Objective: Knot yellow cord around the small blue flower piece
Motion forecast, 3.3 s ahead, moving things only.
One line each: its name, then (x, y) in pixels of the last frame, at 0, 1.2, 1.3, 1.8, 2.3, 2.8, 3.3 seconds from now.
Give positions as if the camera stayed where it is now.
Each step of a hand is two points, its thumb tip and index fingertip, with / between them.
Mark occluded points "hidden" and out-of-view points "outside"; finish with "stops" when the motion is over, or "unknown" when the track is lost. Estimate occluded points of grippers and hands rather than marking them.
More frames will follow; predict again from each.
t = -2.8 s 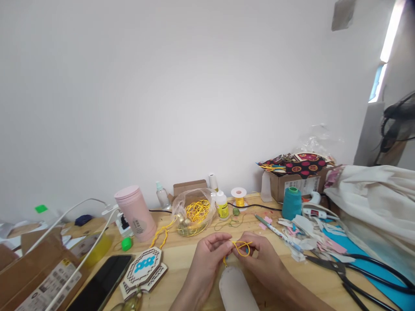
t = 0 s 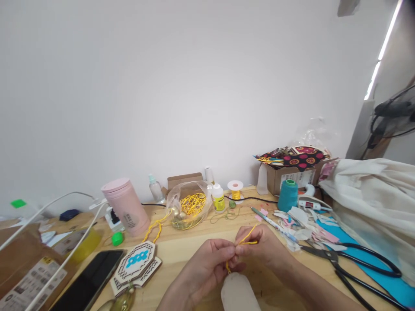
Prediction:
short yellow cord: (241, 243) (243, 254) (247, 257) (242, 238) (221, 230) (231, 246) (231, 239)
left hand: (236, 250)/(238, 255) (241, 263)/(243, 267) (242, 264)/(244, 270) (238, 247)/(239, 250) (220, 229)/(221, 230) (236, 246)/(240, 250) (234, 242)/(233, 244)
right hand: (235, 249)/(235, 254) (238, 238)/(235, 241) (235, 236)/(233, 238) (232, 231)/(229, 235) (229, 237)/(227, 241) (236, 227)/(235, 230) (237, 224)/(238, 227)

